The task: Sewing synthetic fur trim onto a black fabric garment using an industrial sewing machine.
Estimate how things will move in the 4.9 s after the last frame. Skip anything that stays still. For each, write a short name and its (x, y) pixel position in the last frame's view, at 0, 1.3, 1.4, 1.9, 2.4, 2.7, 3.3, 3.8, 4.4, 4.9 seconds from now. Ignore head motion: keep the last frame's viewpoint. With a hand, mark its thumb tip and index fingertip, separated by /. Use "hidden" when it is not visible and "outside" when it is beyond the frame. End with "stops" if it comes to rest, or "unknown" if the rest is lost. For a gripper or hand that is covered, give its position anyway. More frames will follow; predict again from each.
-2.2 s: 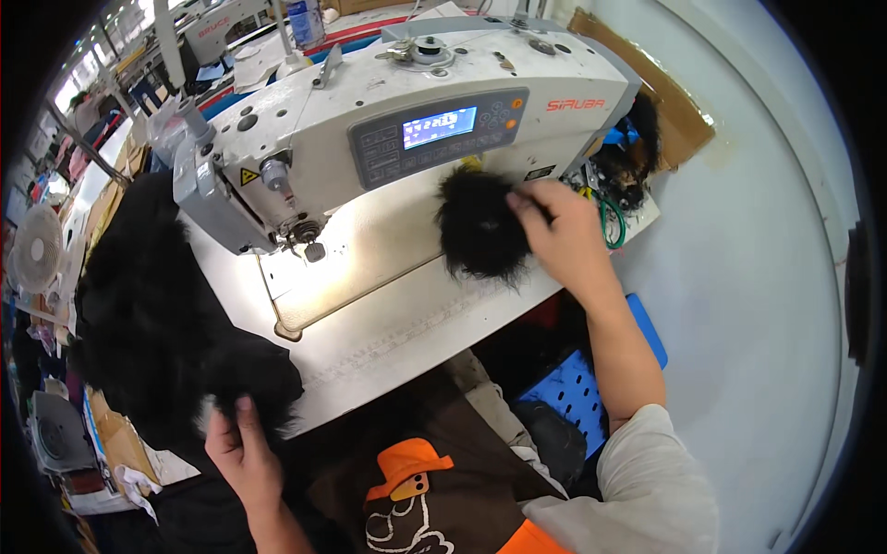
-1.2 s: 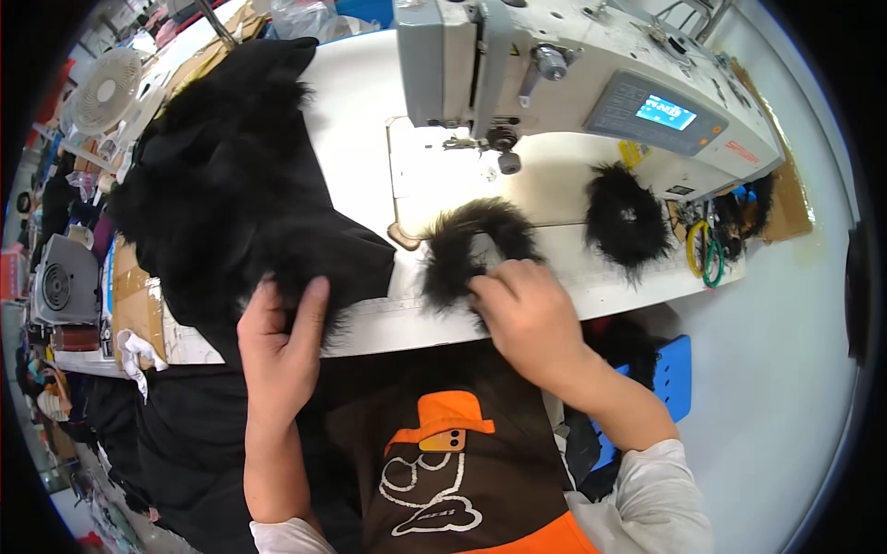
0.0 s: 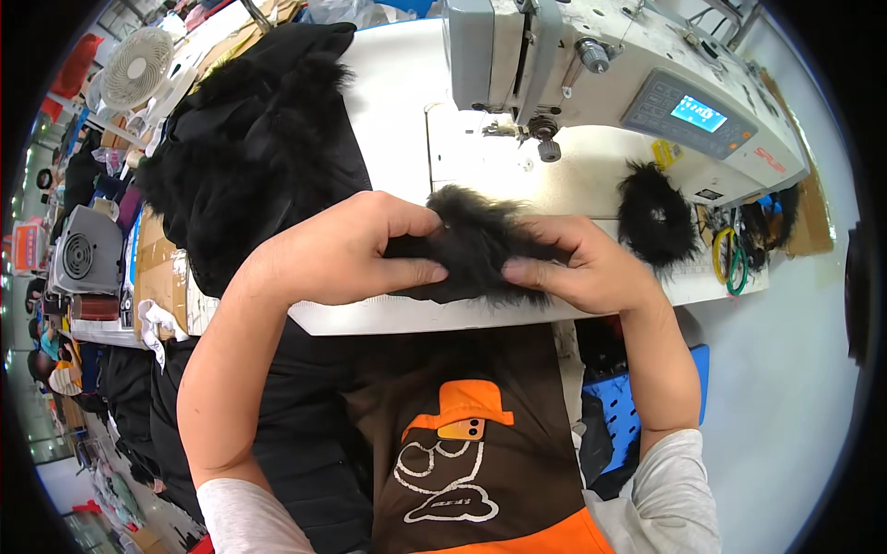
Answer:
black fur cuff ring: (485, 249) (430, 269) (424, 266) (419, 238) (397, 236) (382, 232) (392, 232) (419, 240) (415, 242) (415, 249)
black fur-trimmed garment: (263, 173) (260, 160) (262, 158) (261, 147) (262, 138) (258, 129) (265, 125) (280, 131) stops
left hand: (436, 280)/(439, 256) (417, 242)/(425, 227) (422, 239)/(434, 217) (365, 192)/(370, 157) (389, 226)/(383, 211) (379, 175)/(375, 179) (414, 203)/(410, 196) (424, 238)/(414, 239) (410, 260)/(406, 248) (394, 271)/(396, 254)
right hand: (508, 278)/(492, 255) (481, 306)/(477, 288) (476, 311)/(475, 300) (467, 294)/(471, 284) (455, 268)/(447, 250) (438, 305)/(421, 287) (438, 296)/(418, 269) (430, 271)/(443, 245) (447, 267)/(449, 247) (443, 260)/(408, 192)

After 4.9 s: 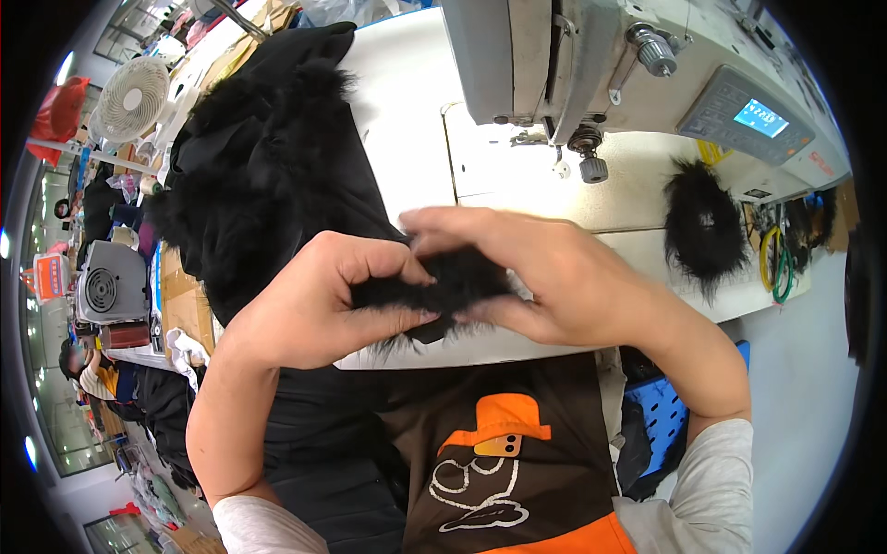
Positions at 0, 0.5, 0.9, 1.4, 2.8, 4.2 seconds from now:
black fur cuff ring: (441, 288) (372, 251) (435, 245) (480, 226) (494, 216) (508, 199)
black fur-trimmed garment: (270, 173) (280, 128) (269, 178) (280, 158) (282, 156) (280, 163)
left hand: (419, 312)/(421, 291) (310, 283)/(332, 237) (448, 308)/(458, 275) (450, 262)/(474, 229) (490, 244)/(502, 215) (475, 235)/(500, 200)
right hand: (473, 298)/(426, 230) (414, 278)/(392, 253) (514, 276)/(492, 263) (531, 256)/(503, 238) (553, 233)/(549, 221) (557, 229)/(538, 203)

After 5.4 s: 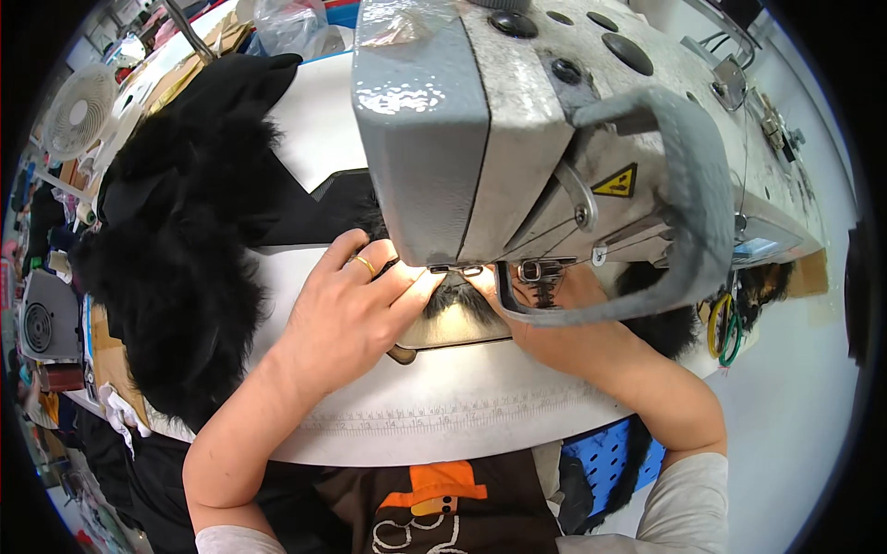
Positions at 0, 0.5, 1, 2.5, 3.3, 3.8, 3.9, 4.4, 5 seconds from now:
black fur cuff ring: (446, 280) (448, 285) (448, 284) (431, 305) (437, 307) (434, 313) (439, 312) (453, 303) (448, 285)
left hand: (395, 309)/(423, 280) (395, 308)/(420, 283) (393, 303)/(420, 279) (376, 308)/(393, 285) (385, 300)/(406, 274) (379, 311)/(392, 292) (382, 305)/(401, 286) (384, 296)/(400, 277) (386, 295)/(409, 273)
right hand: (510, 311)/(504, 288) (500, 287)/(506, 283) (511, 296)/(510, 290) (481, 313)/(462, 298) (488, 295)/(478, 281) (487, 311)/(466, 295) (495, 310)/(490, 296) (523, 294)/(526, 291) (530, 274)/(519, 264)

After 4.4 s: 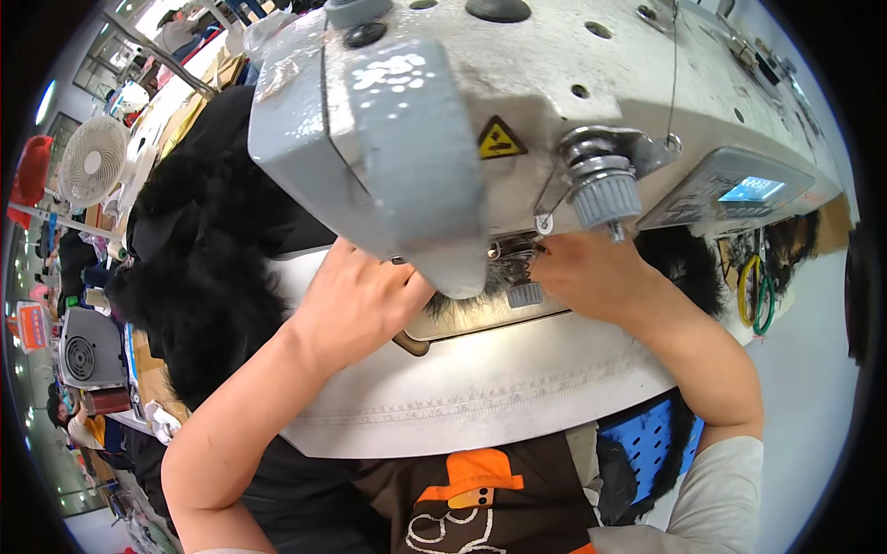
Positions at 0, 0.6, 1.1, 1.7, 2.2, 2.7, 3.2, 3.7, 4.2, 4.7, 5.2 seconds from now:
black fur cuff ring: (464, 294) (459, 277) (463, 274) (445, 283) (447, 318) (451, 316) (451, 296) (464, 288) (477, 294) (474, 282) (477, 276)
left hand: (399, 294)/(411, 273) (401, 292)/(420, 269) (404, 286)/(420, 268) (439, 315)/(446, 296) (410, 333)/(412, 292) (386, 313)/(411, 289) (389, 290)/(397, 272) (400, 281)/(406, 273) (412, 302)/(422, 263) (417, 297)/(418, 294) (420, 297)/(415, 289)
right hand: (535, 278)/(537, 274) (541, 257)/(528, 247) (545, 253)/(532, 248) (517, 305)/(477, 273) (510, 321)/(473, 304) (506, 308)/(488, 301) (510, 289)/(483, 270) (521, 288)/(523, 275) (536, 278)/(537, 265) (529, 272)/(535, 268) (539, 270)/(551, 274)

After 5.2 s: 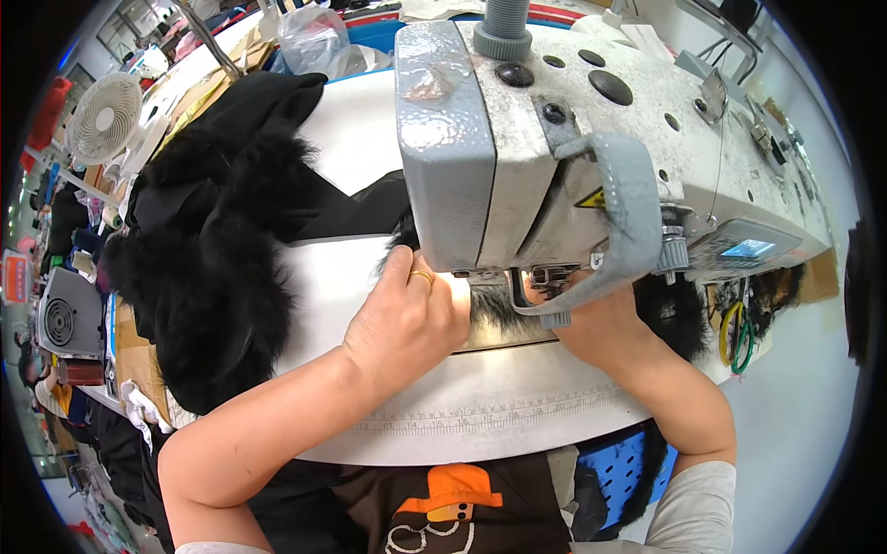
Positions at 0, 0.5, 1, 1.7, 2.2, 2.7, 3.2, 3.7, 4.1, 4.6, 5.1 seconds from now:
black fur cuff ring: (485, 298) (487, 299) (484, 319) (466, 295) (465, 325) (473, 331) (491, 320) (477, 321) (482, 308) (484, 309) (483, 319)
left hand: (427, 311)/(424, 302) (427, 310)/(423, 298) (439, 353)/(452, 326) (415, 287)/(425, 267) (413, 316)/(426, 295) (415, 339)/(431, 311) (428, 309)/(438, 298) (426, 314)/(426, 315) (428, 312)/(426, 318) (429, 312)/(428, 316) (451, 362)/(458, 342)
right hand: (543, 298)/(555, 303) (543, 295)/(552, 297) (524, 338)/(488, 305) (506, 306)/(495, 280) (503, 326)/(504, 316) (518, 321)/(500, 305) (531, 304)/(533, 293) (535, 304)/(538, 299) (537, 296)/(537, 289) (534, 292)/(534, 279) (504, 353)/(484, 319)

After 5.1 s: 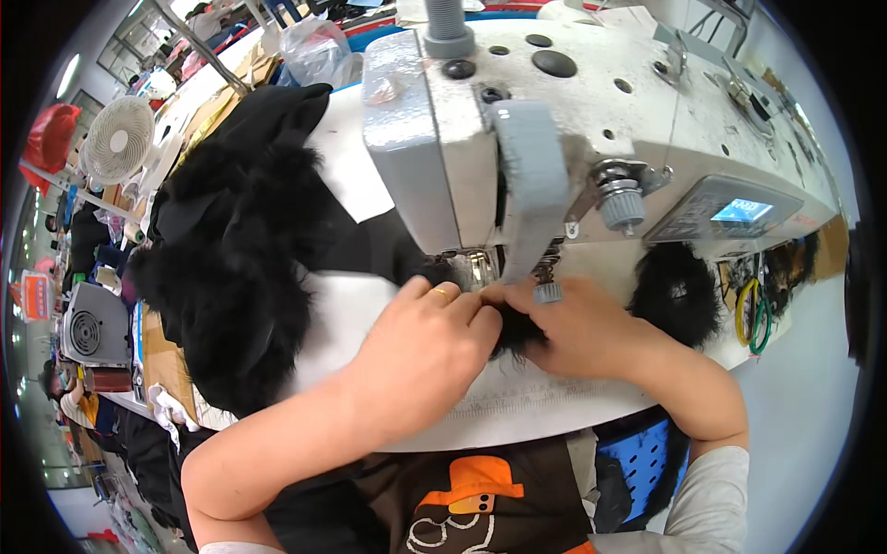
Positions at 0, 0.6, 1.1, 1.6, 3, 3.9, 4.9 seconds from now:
black fur cuff ring: (492, 307) (483, 318) (488, 303) (503, 319) (499, 296) (480, 323) (494, 306)
left hand: (462, 350)/(467, 330) (424, 321)/(454, 301) (421, 306)/(437, 276) (433, 319)/(430, 305) (442, 301)/(443, 298) (430, 337)/(467, 309) (443, 313)/(448, 306)
right hand: (515, 340)/(493, 307) (523, 327)/(497, 302) (532, 294)/(540, 289) (547, 291)/(548, 281) (543, 276)/(550, 276) (520, 348)/(487, 322) (548, 291)/(542, 276)

